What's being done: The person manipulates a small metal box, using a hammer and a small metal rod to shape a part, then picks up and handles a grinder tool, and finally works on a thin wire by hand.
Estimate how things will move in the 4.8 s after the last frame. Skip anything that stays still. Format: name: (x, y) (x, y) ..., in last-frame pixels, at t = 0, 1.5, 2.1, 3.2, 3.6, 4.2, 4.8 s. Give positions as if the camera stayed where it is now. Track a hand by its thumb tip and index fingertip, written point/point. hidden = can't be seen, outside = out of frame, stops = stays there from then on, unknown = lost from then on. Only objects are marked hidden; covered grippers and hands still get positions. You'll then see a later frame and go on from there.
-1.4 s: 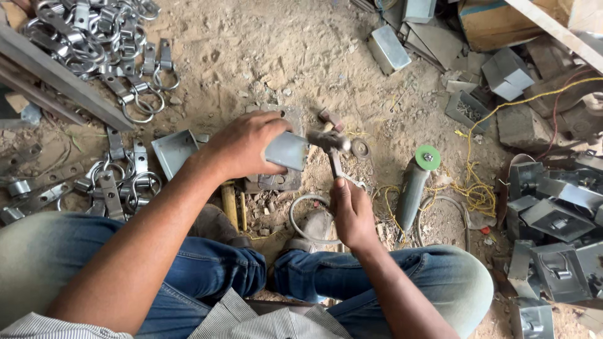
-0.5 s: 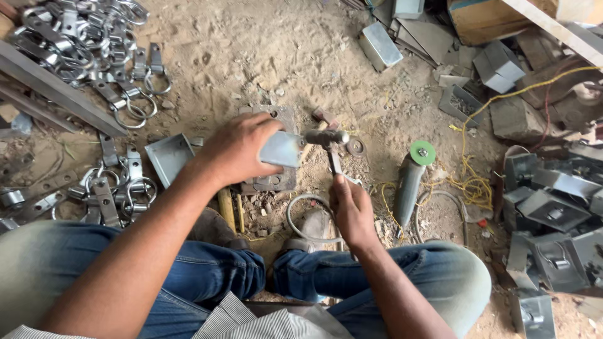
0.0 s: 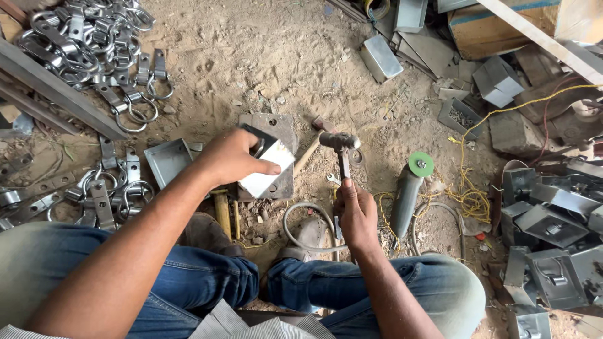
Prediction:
open metal box with ring inside: (265, 160) (269, 146) (269, 144) (274, 144) (271, 144) (272, 141) (262, 135)
ball-peen hammer with metal handle: (344, 166) (320, 179) (318, 185) (311, 195) (315, 183) (327, 180) (326, 203)
left hand: (276, 171)/(265, 160) (267, 152)/(265, 149) (267, 150)/(266, 148) (269, 150)/(267, 150) (271, 150)/(267, 152) (268, 151)/(266, 152) (271, 182)/(270, 170)
right hand: (348, 181)/(341, 203) (340, 194)/(338, 214) (331, 202)/(330, 217) (324, 209)/(325, 219) (334, 200)/(335, 218) (332, 191)/(330, 210) (299, 207)/(304, 211)

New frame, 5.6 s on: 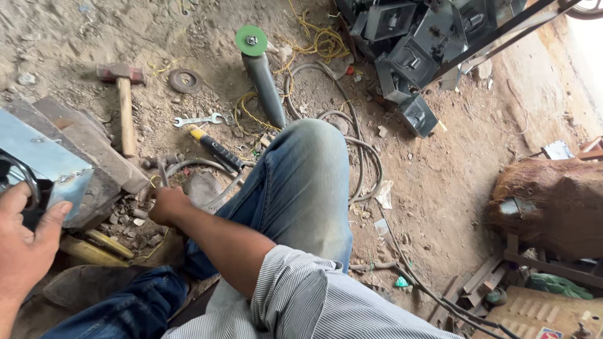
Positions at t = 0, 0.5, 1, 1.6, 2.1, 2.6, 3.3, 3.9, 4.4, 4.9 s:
open metal box with ring inside: (38, 165) (39, 170) (46, 171) (21, 180) outside stops
ball-peen hammer with metal handle: (165, 181) (165, 181) (159, 213) stops
left hand: (68, 203)/(56, 201) (76, 210)/(59, 208) (86, 207)/(62, 211) (59, 219)/(22, 206) (37, 299)/(8, 288) unknown
right hand: (155, 213)/(151, 195) (140, 205)/(146, 193) (147, 175)/(149, 172) (408, 187)/(404, 187) (365, 217)/(377, 215) (363, 217)/(377, 217) (371, 219)/(385, 224) (371, 229)/(381, 231) (380, 240)/(379, 237) (379, 236)/(378, 230)

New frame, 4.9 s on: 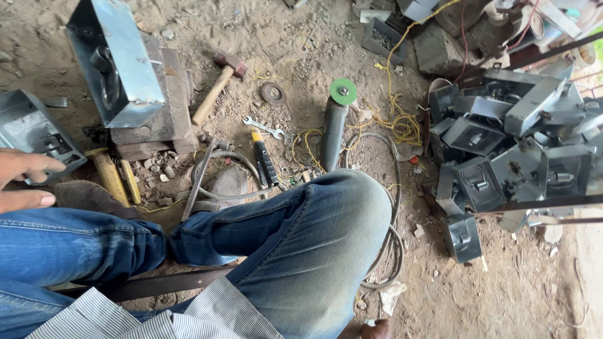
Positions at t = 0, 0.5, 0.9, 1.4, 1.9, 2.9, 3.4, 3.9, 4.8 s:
thin wire: hidden hidden hidden (69, 133) (112, 123) (119, 124) (120, 137) (122, 127) (128, 130)
left hand: (50, 201)/(59, 167) (59, 191)/(65, 160) (124, 146)/(146, 109) outside/(48, 52) (26, 61)/(59, 73) (81, 96)/(87, 99) (76, 102)/(101, 109) (81, 111)/(90, 109) (84, 115)/(100, 117)
right hand: (369, 314)/(370, 308) (398, 294)/(403, 286) (431, 205)/(439, 205) (129, 202)/(127, 202) (178, 185)/(151, 181) (145, 144)/(142, 136) (143, 152)/(139, 142) (150, 139)/(138, 149) (148, 140)/(134, 149)

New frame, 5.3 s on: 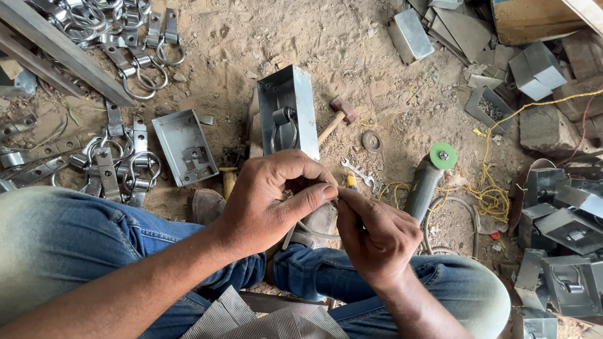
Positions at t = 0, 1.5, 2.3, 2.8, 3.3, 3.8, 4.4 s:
thin wire: (336, 198) (337, 199) (336, 188) (335, 204) (336, 203) (322, 164) (322, 157)
left hand: (332, 192)/(330, 189) (331, 197)/(328, 193) (323, 186)/(321, 178) (327, 187)/(331, 187) (326, 192)/(333, 193) (282, 126)/(283, 133) (262, 108)/(267, 111)
right hand: (343, 200)/(344, 190) (348, 204)/(337, 203) (347, 203)/(342, 193) (343, 210)/(332, 214) (345, 208)/(334, 215) (354, 198)/(326, 200) (358, 200)/(332, 203)

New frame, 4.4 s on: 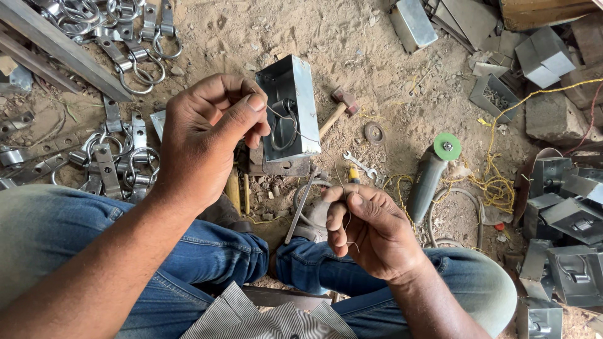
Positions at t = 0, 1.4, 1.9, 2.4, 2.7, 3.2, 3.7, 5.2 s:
thin wire: (320, 151) (296, 177) (296, 179) (300, 190) (299, 191) (330, 186) stops
left hand: (257, 101)/(262, 104) (271, 120)/(284, 120) (278, 129)/(291, 130) (287, 135)/(296, 138) (291, 140)/(301, 142) (327, 176)/(326, 176) (323, 177)/(322, 175) (323, 176)/(329, 177)
right hand: (357, 195)/(331, 198) (322, 214)/(313, 199) (321, 216)/(312, 201) (310, 222)/(304, 206) (305, 226)/(302, 210) (326, 199)/(318, 185) (334, 199)/(322, 192) (334, 202)/(325, 191)

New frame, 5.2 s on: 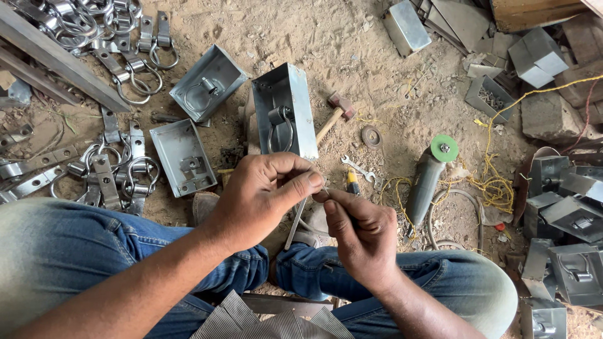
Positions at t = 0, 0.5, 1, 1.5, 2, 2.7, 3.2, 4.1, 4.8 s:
thin wire: (325, 190) (328, 194) (318, 177) (325, 182) (323, 175) (335, 205) (330, 206) (334, 207) (332, 203)
left hand: (316, 180)/(322, 180) (321, 187)/(321, 183) (304, 164)/(303, 168) (321, 187)/(315, 181) (301, 165)/(301, 164) (325, 188)/(328, 185) (322, 193)/(330, 195) (321, 195)/(326, 197) (326, 195)/(322, 192)
right hand: (329, 205)/(320, 194) (330, 206)/(319, 196) (334, 195)/(331, 177) (336, 195)/(334, 175) (343, 192)/(338, 180) (343, 198)/(339, 213) (339, 215)/(343, 232) (342, 212)/(340, 233) (342, 204)/(326, 222)

